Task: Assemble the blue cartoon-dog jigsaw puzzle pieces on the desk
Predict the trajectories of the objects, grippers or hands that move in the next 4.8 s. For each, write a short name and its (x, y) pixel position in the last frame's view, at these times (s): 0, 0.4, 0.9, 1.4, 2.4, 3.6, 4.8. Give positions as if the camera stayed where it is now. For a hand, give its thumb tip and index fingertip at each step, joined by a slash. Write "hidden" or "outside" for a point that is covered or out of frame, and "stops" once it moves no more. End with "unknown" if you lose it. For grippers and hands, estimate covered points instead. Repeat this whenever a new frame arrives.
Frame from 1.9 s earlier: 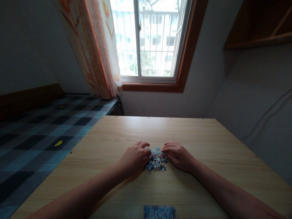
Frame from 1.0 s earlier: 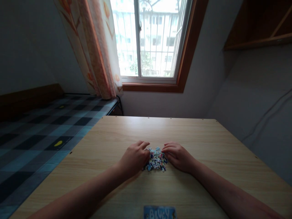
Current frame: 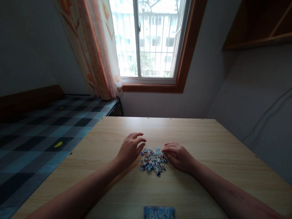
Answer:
small grey-blue jigsaw piece: hidden hidden hidden hidden (145, 150) (133, 137) (128, 130)
left hand: (145, 144)/(147, 144) (149, 155)/(147, 155) (148, 153)/(147, 154) (145, 143)/(145, 147) (145, 150)/(146, 148) (132, 135)/(131, 137) (129, 130)/(129, 131)
right hand: (166, 154)/(162, 154) (167, 154)/(161, 154) (167, 154)/(162, 154) (166, 154)/(161, 153) (166, 153)/(161, 153) (166, 154)/(162, 154) (169, 149)/(163, 148)

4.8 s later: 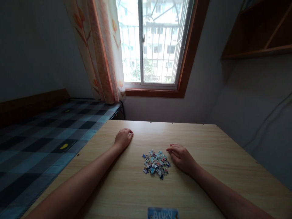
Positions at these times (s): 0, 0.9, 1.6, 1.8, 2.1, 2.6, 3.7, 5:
blue and purple jigsaw piece: (144, 156) (144, 156) (144, 156) (144, 156) (144, 156) (145, 156) (124, 132) (130, 132)
light blue jigsaw piece: hidden hidden (153, 152) (153, 152) (159, 148) (162, 149) stops
left hand: (132, 134)/(132, 135) (133, 129)/(134, 130) (134, 129)/(134, 129) (133, 129)/(134, 130) (137, 130)/(135, 131) (146, 154)/(139, 151) (122, 131)/(125, 131) (132, 132)/(133, 130)
right hand: (171, 153)/(166, 151) (163, 136)/(163, 130) (163, 144)/(154, 145) (161, 149)/(152, 152) (164, 144)/(159, 148) (166, 143)/(162, 147) stops

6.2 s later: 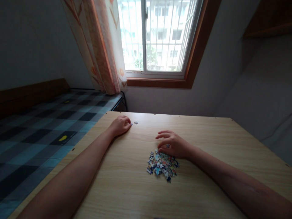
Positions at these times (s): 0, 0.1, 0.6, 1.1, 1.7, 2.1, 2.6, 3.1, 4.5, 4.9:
blue and purple jigsaw piece: (131, 125) (132, 126) (146, 137) (153, 143) stops
pale pinkish jigsaw piece: (157, 151) (157, 151) (159, 148) (161, 139) (143, 131) (137, 127) (129, 123) stops
left hand: (131, 124)/(130, 125) (132, 125)/(131, 126) (146, 136)/(142, 136) (155, 138)/(159, 139) (144, 131)/(141, 132) (127, 128)/(127, 129) (128, 122)/(130, 122) (130, 121)/(130, 122) (137, 127)/(135, 127) (137, 127)/(134, 126)
right hand: (159, 151)/(159, 151) (159, 152)/(159, 151) (161, 149)/(162, 148) (164, 137)/(163, 139) (167, 131)/(166, 134) (167, 132)/(166, 134) (167, 131)/(166, 134) (167, 132)/(166, 135) stops

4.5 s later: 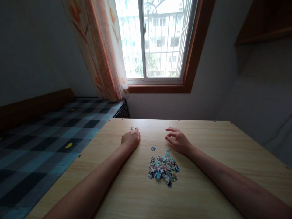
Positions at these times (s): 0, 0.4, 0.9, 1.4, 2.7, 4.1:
grey patterned jigsaw piece: hidden hidden hidden hidden (154, 160) (151, 153)
left hand: (139, 133)/(137, 132) (139, 133)/(137, 132) (139, 133)/(136, 131) (139, 133)/(136, 131) (138, 133)/(136, 131) (151, 152)/(144, 153)

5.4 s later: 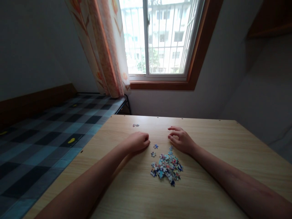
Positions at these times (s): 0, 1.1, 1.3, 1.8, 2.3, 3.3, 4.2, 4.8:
grey patterned jigsaw piece: (149, 142) (147, 135) (147, 135) (144, 129) (143, 127) (141, 125) stops
left hand: (148, 141)/(146, 144) (141, 140)/(143, 139) (143, 141)/(144, 142) (144, 135)/(143, 130) (145, 134)/(143, 133) (144, 132)/(140, 127) (144, 132)/(140, 127) (155, 150)/(146, 149)

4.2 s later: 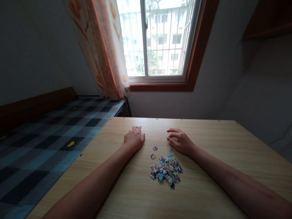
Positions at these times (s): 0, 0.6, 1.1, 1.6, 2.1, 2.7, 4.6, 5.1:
dark blue and white jigsaw piece: (153, 157) (153, 155) (149, 147) (146, 141) stops
left hand: (143, 134)/(140, 129) (154, 152)/(146, 151) (146, 143)/(149, 142) (145, 139)/(150, 139) (145, 140)/(150, 140) (131, 124)/(132, 127) (122, 122)/(119, 120) (118, 121)/(115, 118)
right hand: (169, 138)/(168, 142) (169, 138)/(168, 142) (169, 138)/(168, 141) (168, 138)/(168, 141) (169, 138)/(168, 141) (167, 140)/(166, 142) (152, 138)/(148, 135) (151, 140)/(147, 139)

